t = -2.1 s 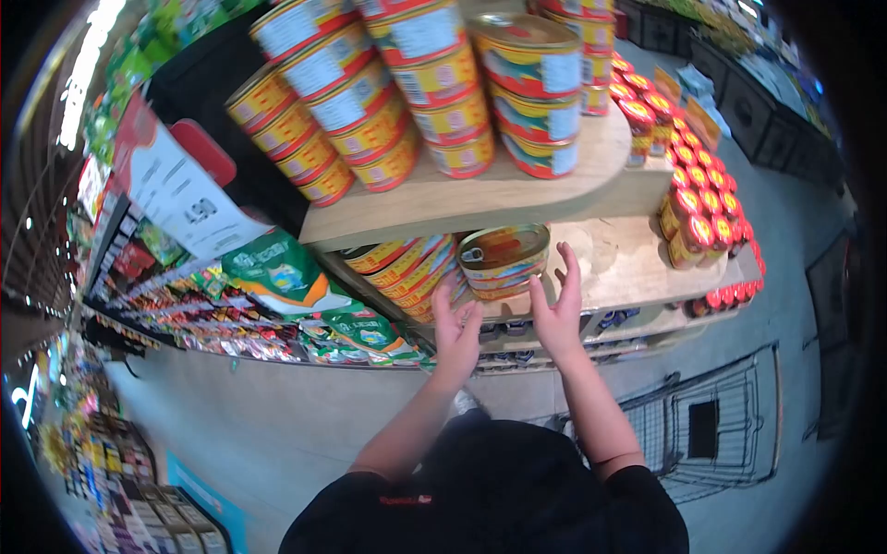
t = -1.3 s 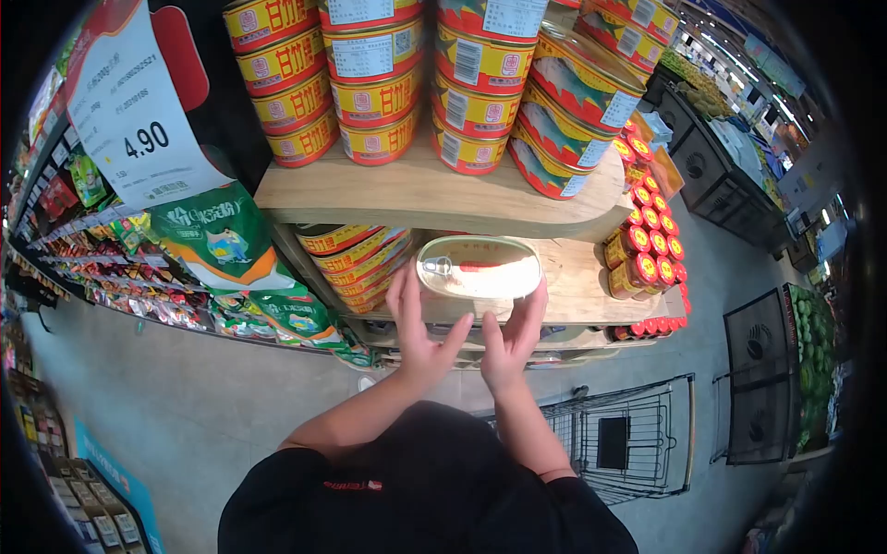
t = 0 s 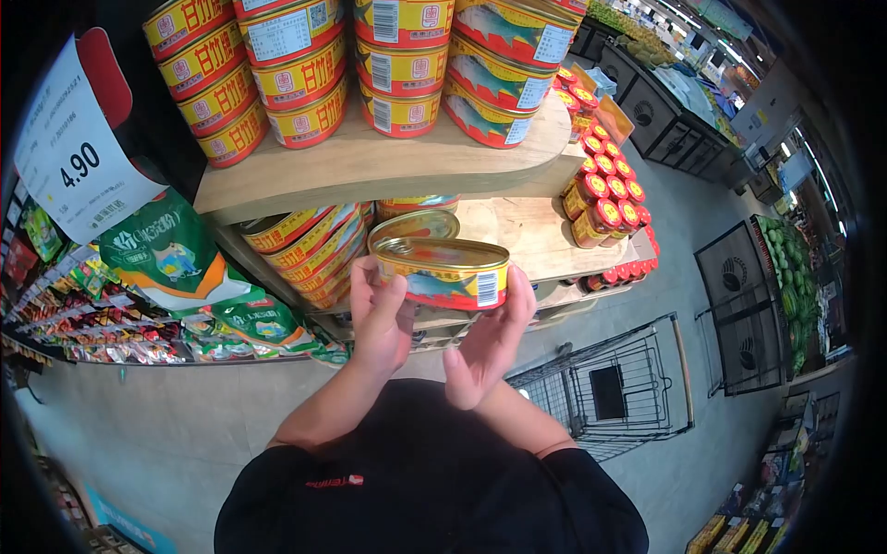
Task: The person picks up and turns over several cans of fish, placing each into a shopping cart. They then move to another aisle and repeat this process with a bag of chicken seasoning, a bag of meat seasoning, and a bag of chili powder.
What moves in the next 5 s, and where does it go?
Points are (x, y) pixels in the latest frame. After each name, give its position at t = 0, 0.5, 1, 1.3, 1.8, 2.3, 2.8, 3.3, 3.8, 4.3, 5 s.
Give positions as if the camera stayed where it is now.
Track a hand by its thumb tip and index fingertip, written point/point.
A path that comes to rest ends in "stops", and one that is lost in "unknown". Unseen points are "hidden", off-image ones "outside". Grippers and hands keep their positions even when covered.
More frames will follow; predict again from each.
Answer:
oval fish can with gold lid: (441, 270) (509, 318) (589, 398) (561, 430) (533, 431) (532, 430) (531, 431) (529, 431) (529, 435) (549, 417) (549, 417)
left hand: (400, 280)/(386, 255) (491, 355)/(451, 300) (508, 419)/(522, 393) (484, 448)/(495, 434) (466, 445)/(475, 429) (445, 441)/(448, 425) (444, 440)/(446, 425) (446, 437)/(446, 422) (447, 436)/(448, 421) (430, 361)/(424, 336) (414, 288)/(367, 248)
right hand: (441, 352)/(519, 273) (506, 355)/(557, 271) (567, 407)/(593, 402) (546, 429)/(561, 439) (522, 434)/(538, 441) (521, 434)/(539, 440) (519, 437)/(537, 441) (517, 438)/(539, 441) (518, 445)/(539, 450) (565, 362)/(583, 351) (430, 255)/(467, 223)

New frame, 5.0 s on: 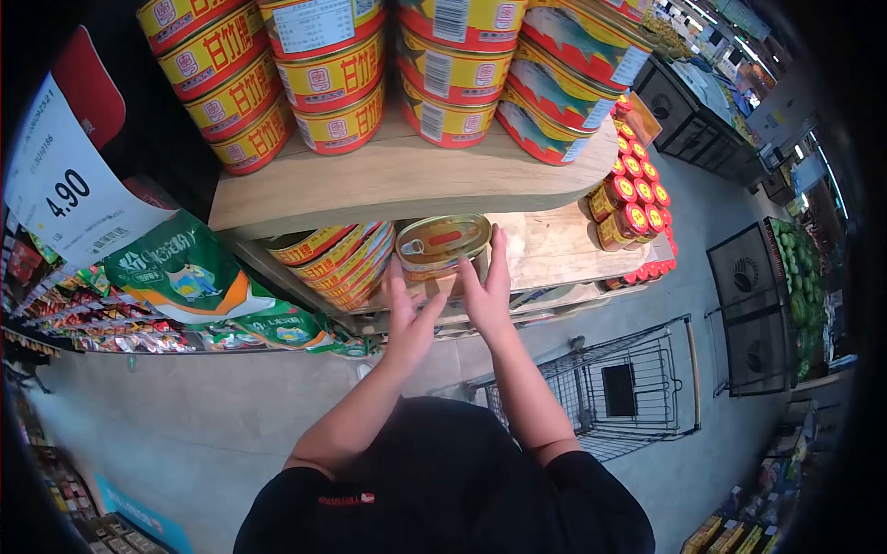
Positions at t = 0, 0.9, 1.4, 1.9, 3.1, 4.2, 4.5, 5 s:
oval fish can with gold lid: (442, 241) (481, 271) (515, 308) (513, 329) (539, 371) (556, 424) (558, 423) (554, 431)
left hand: (445, 295)/(394, 250) (458, 326)/(408, 268) (492, 355)/(439, 301) (486, 347)/(445, 294) (514, 379)/(507, 331) (503, 431)/(505, 414) unknown
right hand: (461, 259)/(498, 227) (483, 309)/(551, 263) (517, 355)/(592, 306) (509, 405)/(588, 349) (536, 397)/(552, 341) (539, 428)/(554, 435) (537, 426)/(561, 435) (535, 440)/(558, 447)

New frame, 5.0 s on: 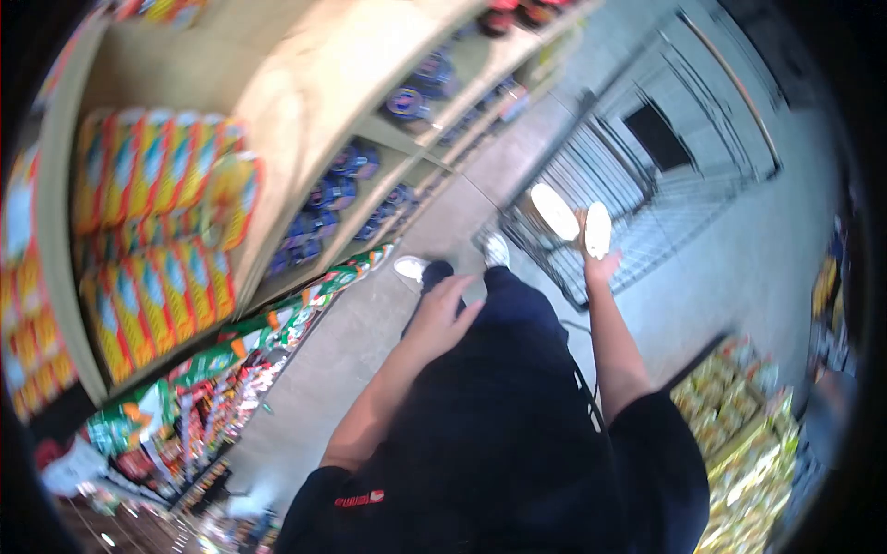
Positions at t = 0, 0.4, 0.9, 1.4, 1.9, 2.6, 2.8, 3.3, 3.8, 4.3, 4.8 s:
oval fish can with gold lid: (233, 201) (233, 201) (233, 201) (228, 204) (187, 260) (207, 271) (194, 309) (222, 266) (296, 265) (590, 217) (604, 220)
left hand: (478, 303)/(474, 278) (316, 273)/(276, 253) (247, 264)/(217, 252) (257, 259)/(213, 253) (218, 335)/(156, 321) (241, 332)/(168, 309) (212, 346)/(165, 321) (198, 308)/(196, 268) (239, 310)/(215, 272) (410, 276)/(411, 263) (378, 320)/(378, 314)
right hand: (583, 250)/(617, 245) (537, 175)/(562, 145) (233, 215)/(224, 158) (222, 214)/(219, 160) (188, 336)/(186, 182) (250, 361)/(222, 238) (239, 389)/(180, 306) (241, 321)/(200, 253) (355, 277)/(358, 182) (576, 247)/(599, 235) (590, 239)/(618, 229)

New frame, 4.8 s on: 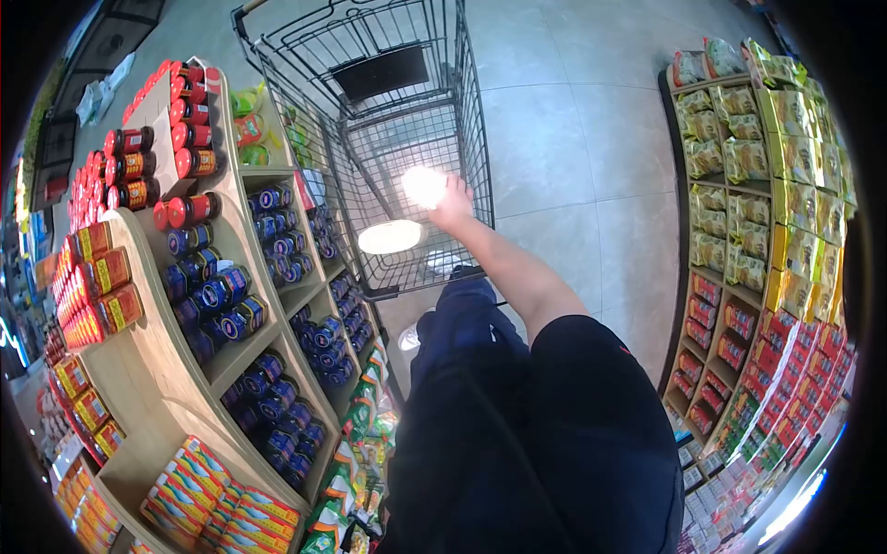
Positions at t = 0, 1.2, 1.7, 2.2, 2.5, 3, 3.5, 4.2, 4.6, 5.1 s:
oval fish can with gold lid: (389, 237) (389, 237) (389, 237) (389, 237) (384, 236) (326, 279) (261, 501) (274, 529) (249, 504) (261, 492)
left hand: (387, 430)/(387, 423) (383, 423)/(385, 419) (382, 415)/(384, 409) (383, 416)/(383, 410) (383, 412)/(383, 406) (350, 412)/(344, 403) (284, 508)/(242, 515) (287, 525)/(258, 527) (265, 525)/(253, 500) (283, 514)/(251, 516)
right hand: (434, 213)/(441, 175) (438, 218)/(444, 174) (448, 219)/(448, 173) (413, 232)/(400, 186) (408, 242)/(390, 217) (353, 301)/(327, 257) (274, 503)/(212, 500) (280, 544)/outside (275, 548)/(202, 515) (276, 513)/(211, 478)

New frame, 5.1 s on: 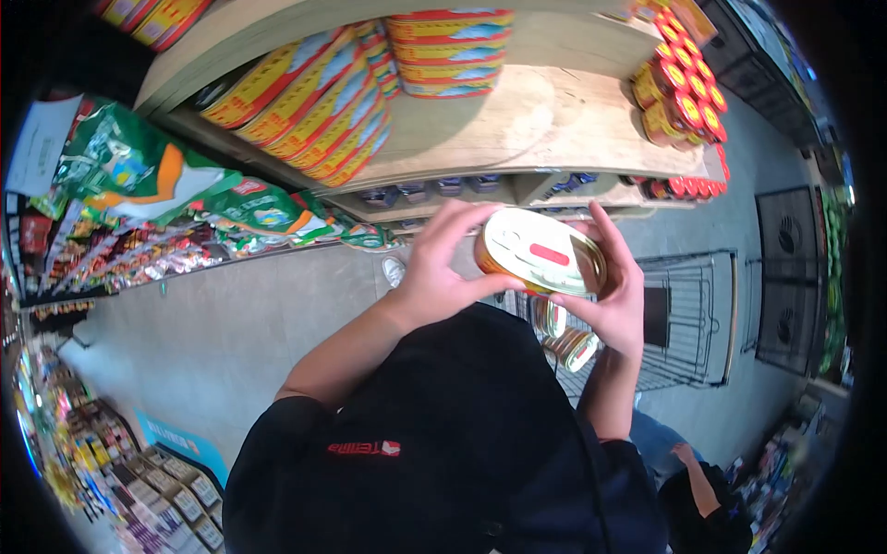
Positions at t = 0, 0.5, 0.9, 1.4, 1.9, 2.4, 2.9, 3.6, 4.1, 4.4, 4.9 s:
oval fish can with gold lid: (541, 253) (448, 128) stops
oval fish can with gold lid: (553, 317) (553, 317) (553, 317) (553, 317) (553, 317) (553, 317) (556, 310) (605, 290) (435, 228) (402, 227) (414, 193)
left hand: (511, 278)/(497, 204) (425, 170)/(389, 130) (424, 174)/(396, 135) (434, 187)/(411, 147) (433, 192)/(414, 153) (463, 273)/(471, 260) (513, 326)/(524, 315) (489, 288)/(499, 259) (396, 262)/(356, 187) (367, 256)/(321, 201) (366, 216)/(369, 200)
right hand: (549, 296)/(592, 202) (461, 157)/(476, 84) (469, 148)/(470, 82) (483, 141)/(512, 98) (484, 147)/(508, 104) (554, 293)/(567, 278) (544, 325)/(570, 324) (591, 315)/(628, 301) (465, 272)/(491, 177) (428, 266)/(438, 175) (464, 193)/(471, 145)

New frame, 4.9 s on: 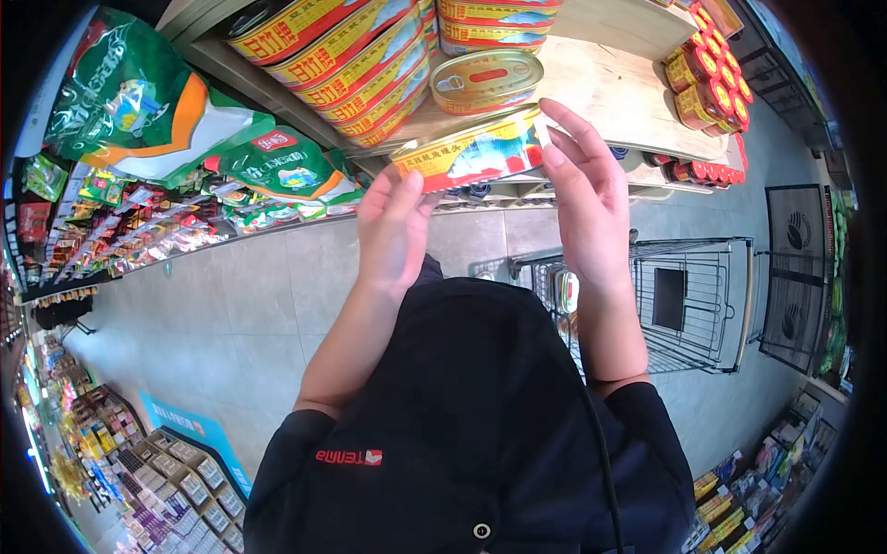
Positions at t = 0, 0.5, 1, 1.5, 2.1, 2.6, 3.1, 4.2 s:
oval fish can with gold lid: (471, 151) (530, 130) (502, 61) (492, 62) stops
left hand: (415, 174)/(416, 157) (506, 170)/(462, 129) (490, 104)/(431, 60) (498, 119)/(423, 71) (503, 129)/(422, 74) (501, 133)/(420, 77) (496, 134)/(428, 80) (539, 293)/(548, 283)
right hand: (539, 151)/(540, 103) (603, 136)/(593, 103) (565, 57)/(552, 42) (546, 60)/(532, 61) (540, 65)/(531, 49) (539, 64)/(536, 48) (557, 67)/(546, 55) (560, 302)/(585, 296)

